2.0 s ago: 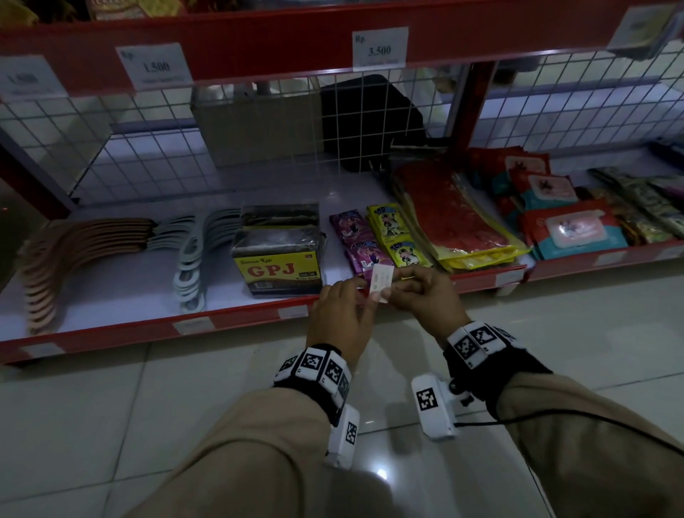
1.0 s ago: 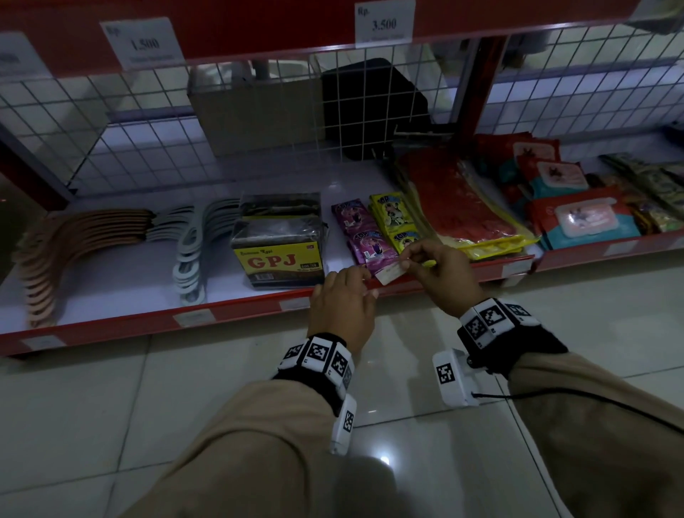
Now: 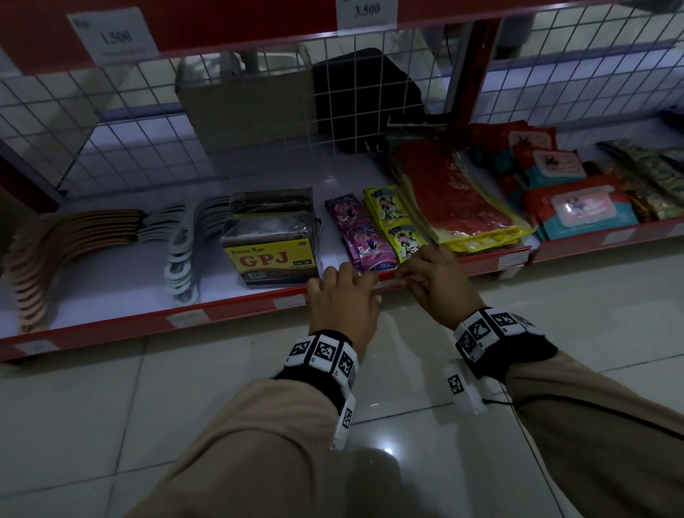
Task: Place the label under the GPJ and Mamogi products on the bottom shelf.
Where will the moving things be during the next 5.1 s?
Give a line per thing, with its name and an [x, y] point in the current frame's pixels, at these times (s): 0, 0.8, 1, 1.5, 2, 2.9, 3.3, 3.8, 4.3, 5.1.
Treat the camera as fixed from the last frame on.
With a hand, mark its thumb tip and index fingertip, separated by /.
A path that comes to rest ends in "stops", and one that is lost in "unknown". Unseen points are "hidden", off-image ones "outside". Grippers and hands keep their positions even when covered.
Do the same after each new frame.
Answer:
left hand: [376, 290]/[370, 275] [367, 281]/[368, 277] [365, 284]/[367, 280] [368, 288]/[369, 280] [371, 294]/[367, 276] [381, 292]/[381, 271] [383, 298]/[381, 276] [374, 303]/[378, 274] [369, 297]/[371, 277] [366, 294]/[368, 274]
right hand: [407, 282]/[400, 278] [410, 280]/[405, 278] [410, 281]/[406, 279] [421, 283]/[408, 276] [455, 282]/[444, 266] [440, 294]/[442, 276] [417, 299]/[414, 283] [411, 301]/[409, 283] stops

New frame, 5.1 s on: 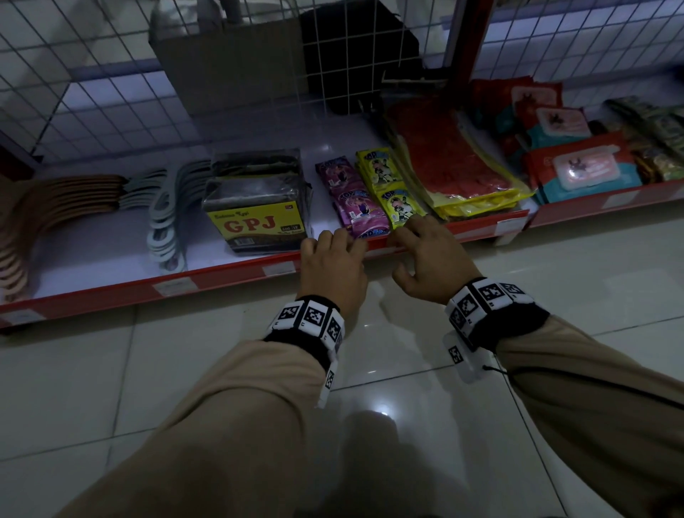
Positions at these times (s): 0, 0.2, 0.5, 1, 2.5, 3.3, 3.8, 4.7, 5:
small white price label: [432, 241] [432, 241] [432, 241] [432, 241] [447, 224] [432, 223] [433, 235] [435, 240] [429, 242]
left hand: [357, 260]/[360, 240] [355, 257]/[360, 240] [350, 259]/[361, 240] [384, 262]/[398, 233] [422, 239]/[418, 223] [426, 230]/[415, 225] [424, 236]/[413, 240] [423, 247]/[416, 233] [419, 249]/[415, 231]
right hand: [401, 268]/[399, 248] [411, 266]/[399, 245] [413, 266]/[397, 246] [454, 258]/[447, 231] [452, 228]/[453, 218] [442, 224]/[444, 218] [443, 227]/[438, 223] [447, 243]/[445, 233] [447, 238]/[445, 235]

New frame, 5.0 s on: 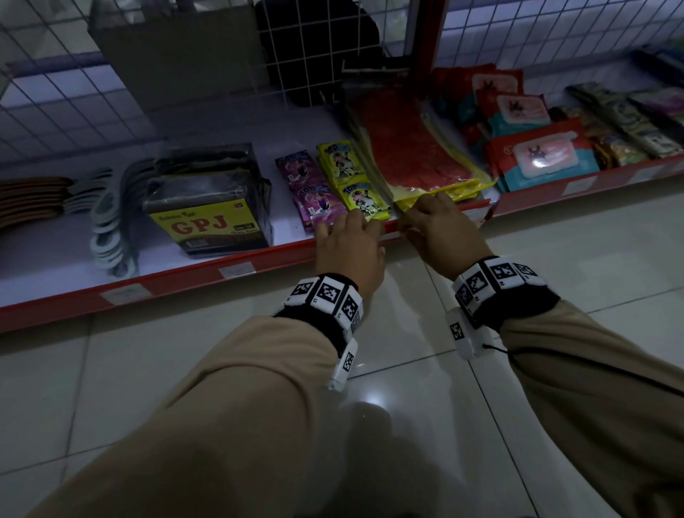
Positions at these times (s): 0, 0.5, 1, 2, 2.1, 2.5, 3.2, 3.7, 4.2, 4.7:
left hand: [380, 243]/[376, 225] [374, 243]/[373, 229] [375, 242]/[373, 225] [351, 187]/[351, 168] [355, 144]/[352, 127] [379, 12]/outside outside outside outside outside
right hand: [408, 231]/[407, 228] [409, 230]/[406, 227] [414, 231]/[409, 225] [405, 186]/[406, 152] [397, 142]/[400, 100] outside outside outside outside outside

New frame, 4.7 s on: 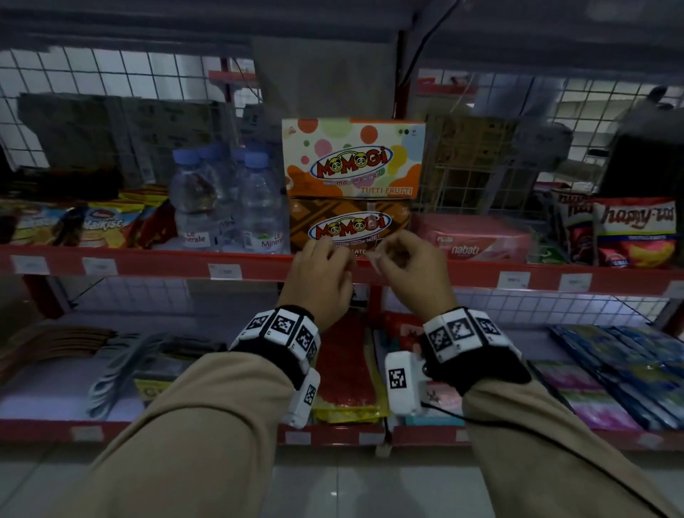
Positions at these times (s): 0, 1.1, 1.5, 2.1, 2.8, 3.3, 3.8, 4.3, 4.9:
white 1.000 price label: [375, 260] [360, 263] [359, 271] stops
small white price label: [371, 438] [371, 438] [371, 438] [371, 438] [371, 438] [371, 438] [371, 438] [371, 438] [375, 422]
left hand: [346, 274]/[347, 266] [349, 269]/[343, 255] [340, 267]/[341, 260] [340, 267]/[339, 264] [338, 296]/[334, 265] [364, 384]/[357, 342] [356, 463]/[361, 421] [344, 470]/[355, 431] [352, 444]/[353, 429]
right hand: [375, 253]/[380, 256] [373, 257]/[366, 256] [377, 271]/[370, 265] [374, 270]/[369, 266] [391, 289]/[384, 268] [391, 415]/[387, 398] [377, 453]/[384, 416] [380, 459]/[378, 434] [382, 432]/[381, 420]

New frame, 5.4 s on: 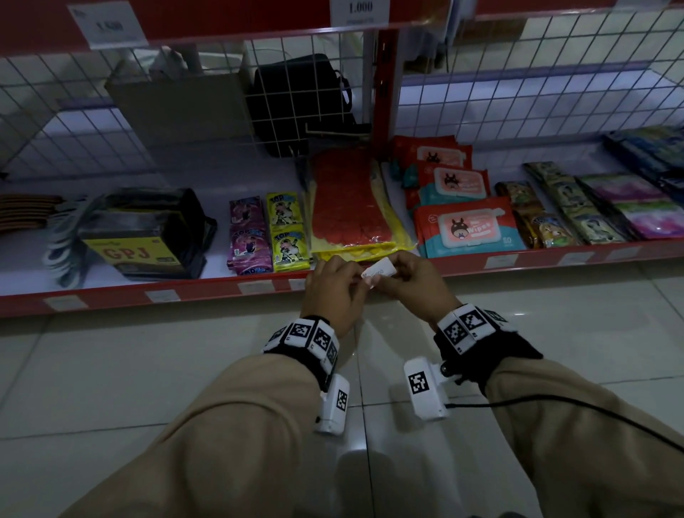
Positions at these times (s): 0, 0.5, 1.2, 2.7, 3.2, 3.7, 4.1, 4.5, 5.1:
small white price label: [378, 270] [373, 271] [364, 279] [367, 280] [370, 279] hidden hidden hidden hidden
left hand: [366, 277]/[359, 277] [361, 280]/[358, 283] [349, 288]/[353, 269] [347, 290]/[352, 271] [360, 286]/[362, 263] [473, 158]/[472, 123] [533, 38]/outside [554, 38]/outside [562, 6]/outside
right hand: [377, 278]/[380, 270] [388, 264]/[384, 262] [380, 276]/[379, 271] [399, 285]/[388, 273] [417, 273]/[406, 258] [581, 78]/[581, 43] [615, 15]/outside [597, 14]/outside outside

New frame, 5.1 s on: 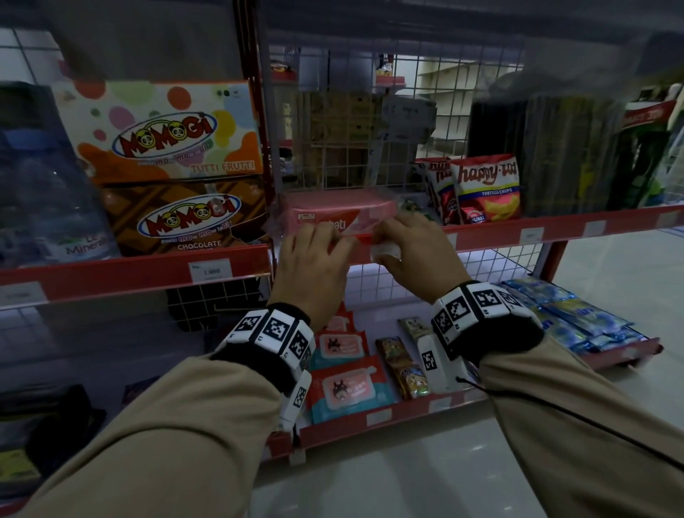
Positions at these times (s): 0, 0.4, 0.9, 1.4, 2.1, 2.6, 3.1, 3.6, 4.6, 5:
white 5.000 price label: [385, 252] [387, 246] [373, 222] [360, 237] [360, 251] stops
left hand: [334, 265]/[343, 245] [343, 259]/[344, 238] [345, 235]/[339, 222] [346, 246]/[338, 235] [349, 248]/[348, 240] [348, 243]/[346, 242] [346, 243]/[344, 231] [341, 281]/[335, 251] [333, 454]/[332, 414] [333, 460]/[337, 417]
right hand: [377, 258]/[376, 240] [379, 249]/[376, 244] [382, 227]/[380, 211] [379, 231]/[374, 228] [375, 244]/[372, 241] [372, 243]/[370, 240] [374, 245]/[373, 237] [377, 263]/[382, 246] [379, 456]/[361, 421] [371, 448]/[360, 421]

